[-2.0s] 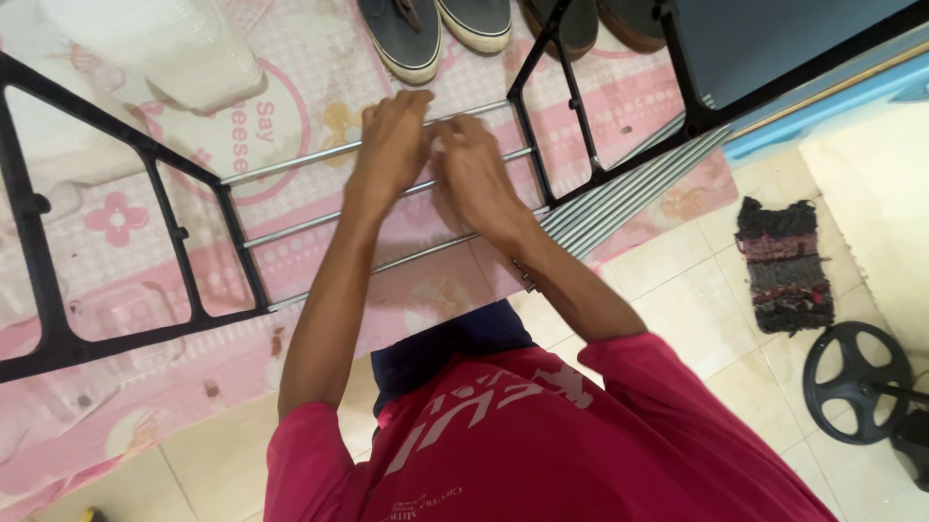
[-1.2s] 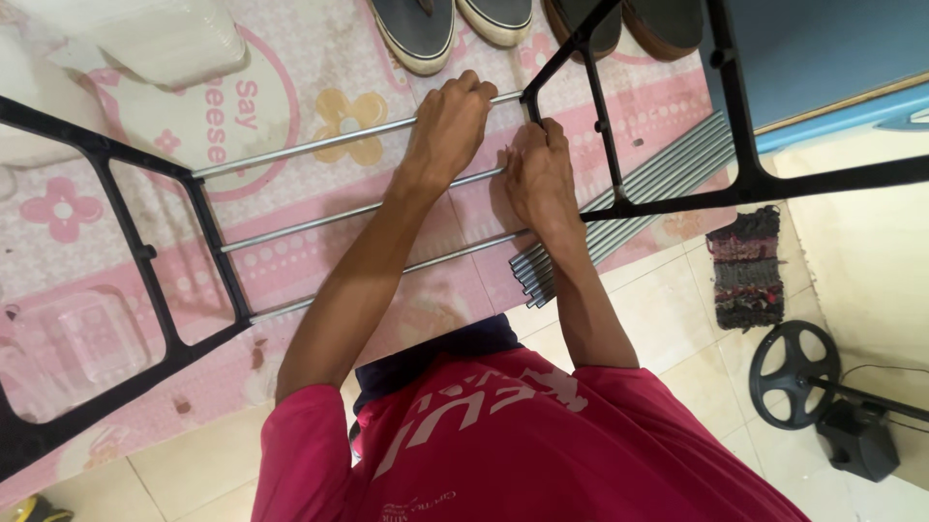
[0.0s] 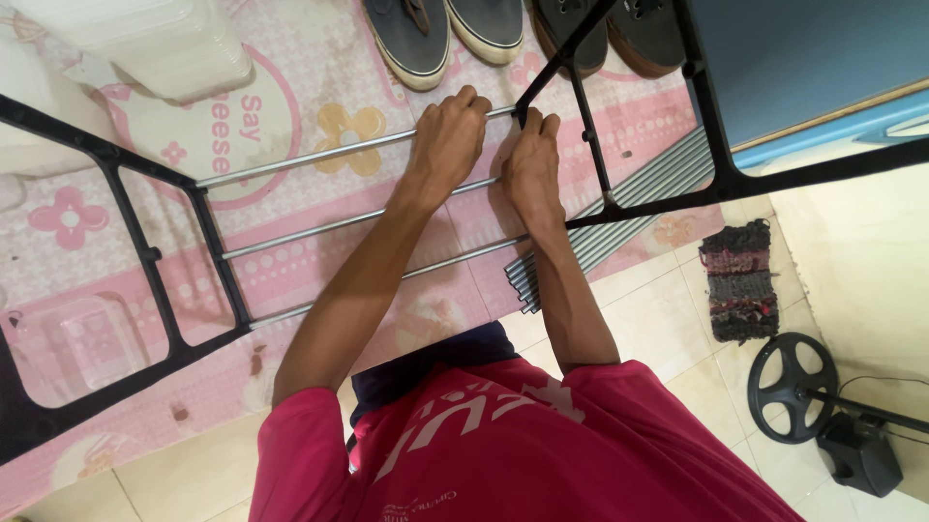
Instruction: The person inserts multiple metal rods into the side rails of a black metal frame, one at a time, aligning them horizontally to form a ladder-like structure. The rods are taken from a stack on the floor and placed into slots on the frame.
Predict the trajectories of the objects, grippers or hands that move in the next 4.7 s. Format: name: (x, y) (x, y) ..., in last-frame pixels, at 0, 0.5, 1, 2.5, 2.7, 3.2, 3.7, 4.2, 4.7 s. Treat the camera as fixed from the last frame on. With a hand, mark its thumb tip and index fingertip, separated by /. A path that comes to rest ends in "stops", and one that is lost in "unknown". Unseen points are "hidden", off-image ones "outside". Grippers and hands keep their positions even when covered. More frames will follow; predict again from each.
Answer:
silver metal rod: hidden hidden hidden (592, 209) (595, 210) (591, 249) (537, 281) (462, 277) (376, 258)
left hand: (481, 118)/(484, 114) (475, 119)/(484, 114) (479, 119)/(481, 111) (491, 286)/(486, 284) (494, 291)/(491, 289) (492, 308)/(488, 302) (360, 319)/(349, 310) (293, 326)/(260, 310) (287, 337)/(224, 313)
right hand: (519, 153)/(526, 113) (517, 150)/(524, 108) (495, 153)/(527, 108) (526, 270)/(529, 252) (527, 269)/(532, 254) (536, 275)/(542, 270) (574, 277)/(593, 266) (499, 275)/(506, 265) (434, 258)/(424, 253)

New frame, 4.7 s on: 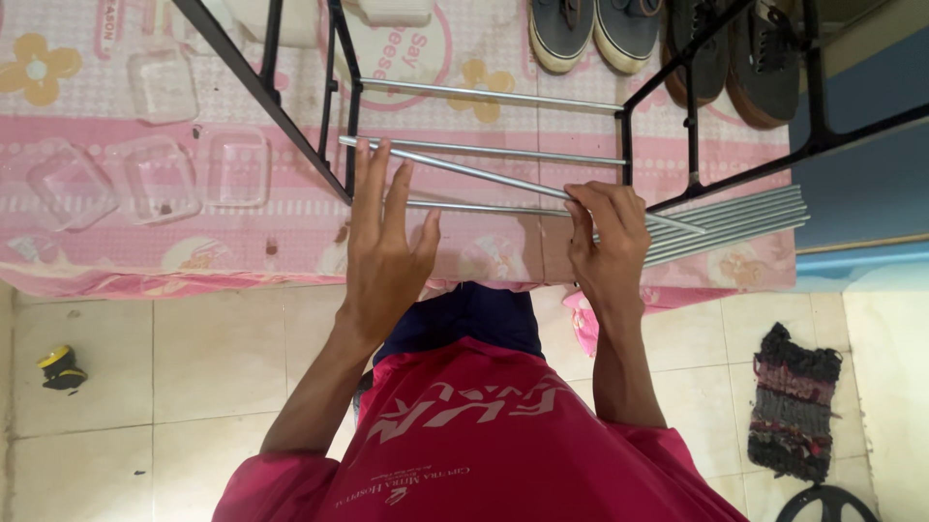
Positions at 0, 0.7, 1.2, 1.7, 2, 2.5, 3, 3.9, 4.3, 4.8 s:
silver metal rod: (523, 184) (493, 143) (503, 144) (507, 142) (510, 142) (513, 139) (477, 139) (469, 141) (476, 141) (485, 140)
left hand: (432, 213)/(408, 165) (456, 182)/(433, 132) (454, 175)/(425, 112) (455, 175)/(426, 111) (455, 176)/(428, 111) (460, 172)/(429, 109) (441, 170)/(398, 109) (308, 144)/(326, 108) (300, 143)/(317, 108) (314, 140)/(322, 110)
right hand: (572, 201)/(571, 188) (561, 166)/(563, 151) (565, 156)/(565, 140) (561, 157)/(563, 138) (562, 156)/(563, 138) (561, 156)/(565, 136) (507, 155)/(503, 126) (498, 146)/(489, 135) stops

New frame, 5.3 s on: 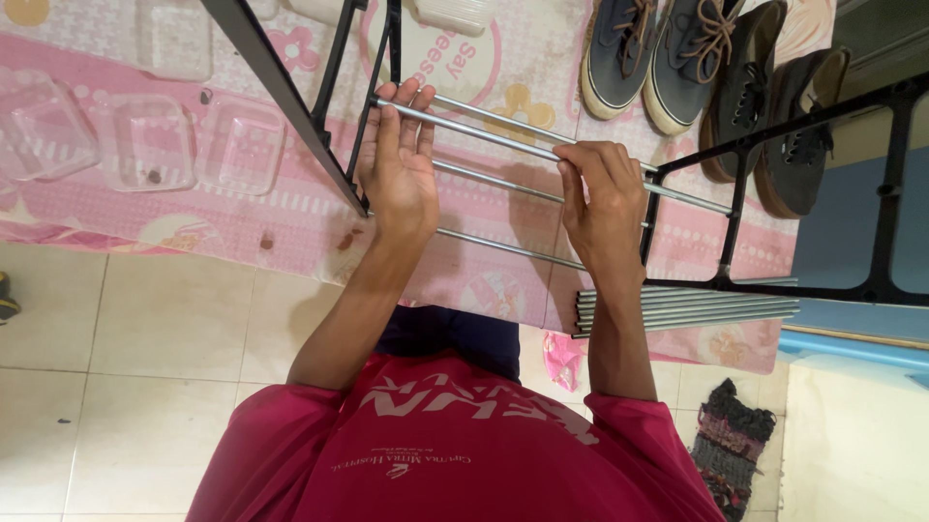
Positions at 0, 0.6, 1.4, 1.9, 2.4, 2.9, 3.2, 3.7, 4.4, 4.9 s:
silver metal rod: (555, 157) (569, 158) (582, 137) (582, 135) (580, 137) (587, 129) stops
silver metal rod: hidden hidden hidden hidden hidden hidden hidden (708, 291) (685, 296) (688, 319)
left hand: (385, 113)/(392, 87) (506, 162)/(508, 137) (710, 202)/(715, 182) (713, 209)/(719, 196) (714, 213)/(721, 199) (687, 216)/(700, 196) (623, 251)/(627, 244) (590, 311)/(592, 296) (578, 304)/(575, 299) (567, 273)/(571, 264)
right hand: (560, 161)/(562, 148) (590, 180)/(606, 147) (665, 214)/(734, 203) (668, 213)/(734, 206) (667, 218)/(726, 212) (669, 220)/(724, 205) (656, 243)/(687, 217) (634, 311)/(639, 295) (624, 309)/(635, 290) (639, 304)/(651, 301)

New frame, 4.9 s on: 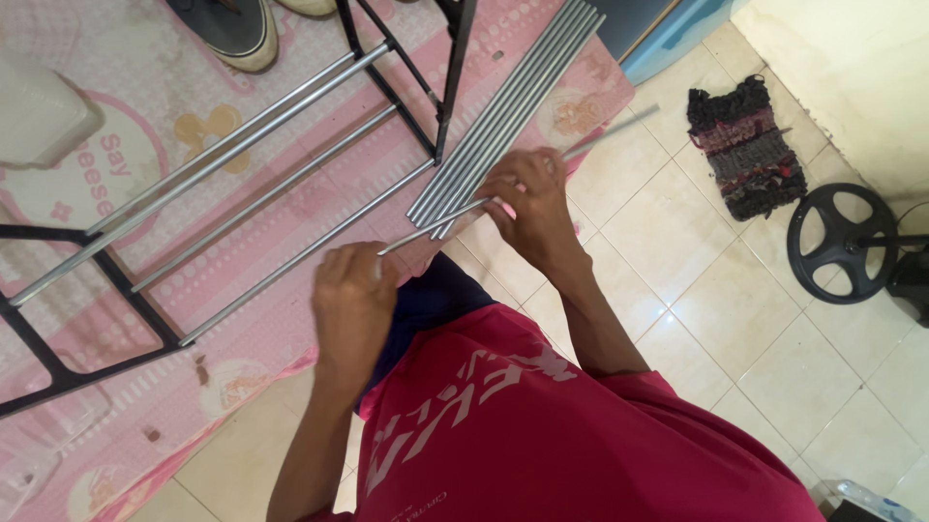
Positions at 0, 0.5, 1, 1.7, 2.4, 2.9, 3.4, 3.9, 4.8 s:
silver metal rod: (520, 183) (459, 218) (366, 237) (302, 246) (304, 236) (308, 239) (303, 240) (298, 242) (295, 257)
left hand: (387, 263)/(381, 254) (346, 263)/(341, 246) (260, 292)/(248, 280) (257, 321)/(215, 311) (263, 329)/(220, 318) (267, 326)/(225, 316) (266, 325)/(222, 315) (262, 296)/(215, 282) (323, 249)/(305, 223)
right hand: (482, 204)/(482, 196) (426, 234)/(414, 221) (377, 243)/(363, 229) (301, 257)/(281, 247) (302, 248)/(282, 238) (299, 253)/(285, 243) (299, 257)/(278, 246) (297, 256)/(281, 245) (412, 157)/(409, 145)

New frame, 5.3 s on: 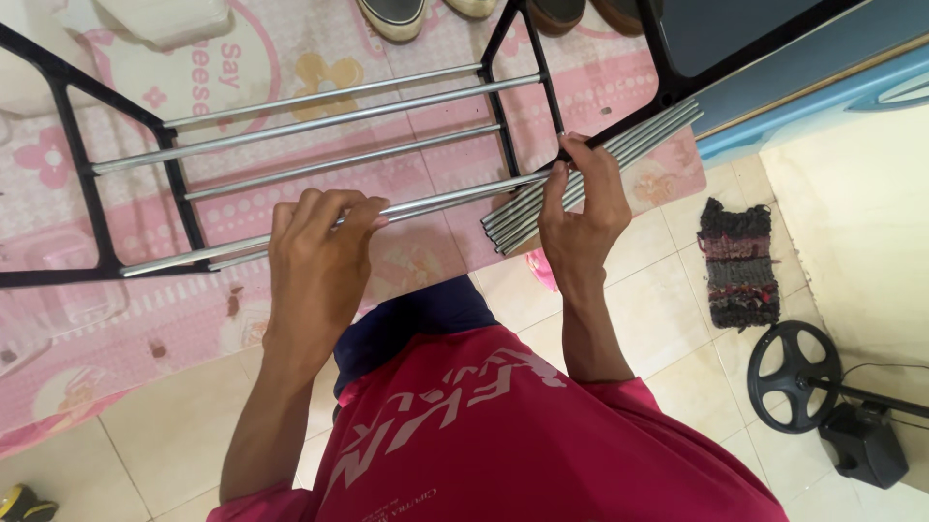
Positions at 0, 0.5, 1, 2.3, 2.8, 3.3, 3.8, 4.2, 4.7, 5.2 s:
silver metal rod: (345, 220) (344, 217) (346, 212) (344, 210) (321, 212) (343, 208) (305, 235) (311, 228) (323, 193) (323, 193)
left hand: (376, 221)/(384, 203) (369, 218)/(375, 205) (373, 211)/(377, 198) (373, 208)/(382, 195) (328, 228)/(307, 204) (117, 282)/outside (138, 280)/(82, 280) (134, 281)/(90, 280) (245, 268)/(189, 288) (498, 251)/(492, 235)
right hand: (564, 164)/(569, 140) (550, 175)/(561, 146) (551, 172)/(564, 148) (548, 167)/(555, 150) (521, 166)/(525, 147) (523, 174)/(512, 163) (529, 172)/(517, 170) (526, 169)/(518, 161) (537, 185)/(548, 168) (540, 226)/(536, 211)

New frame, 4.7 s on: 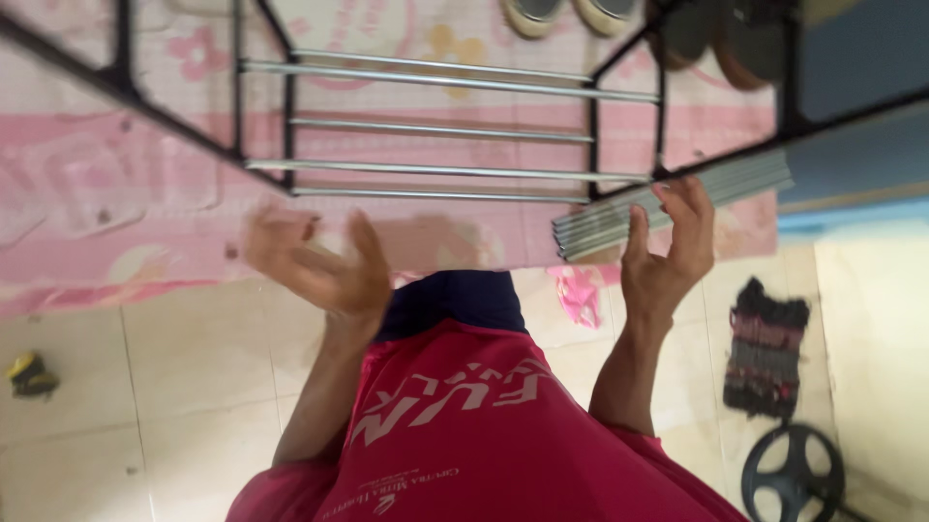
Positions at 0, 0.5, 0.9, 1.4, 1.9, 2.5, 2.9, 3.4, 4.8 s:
silver metal rod: hidden (694, 201) (694, 201) (694, 201) (682, 206) (654, 257) (588, 236) (476, 228) (448, 112)
left hand: (355, 204)/(312, 207) (568, 259)/(567, 241) (562, 249)/(563, 240) (561, 246)/(565, 236) (561, 257)/(567, 246) (493, 250)/(498, 236) (404, 225)/(405, 209) (266, 235)/(257, 222) (349, 126)/(346, 103)
right hand: (636, 205)/(658, 191) (615, 246)/(617, 231) (611, 242)/(614, 221) (604, 240)/(613, 218) (609, 239)/(615, 222) (617, 259)/(648, 249) (592, 244)/(620, 232) (557, 231)/(577, 219) (569, 106)/(564, 94)

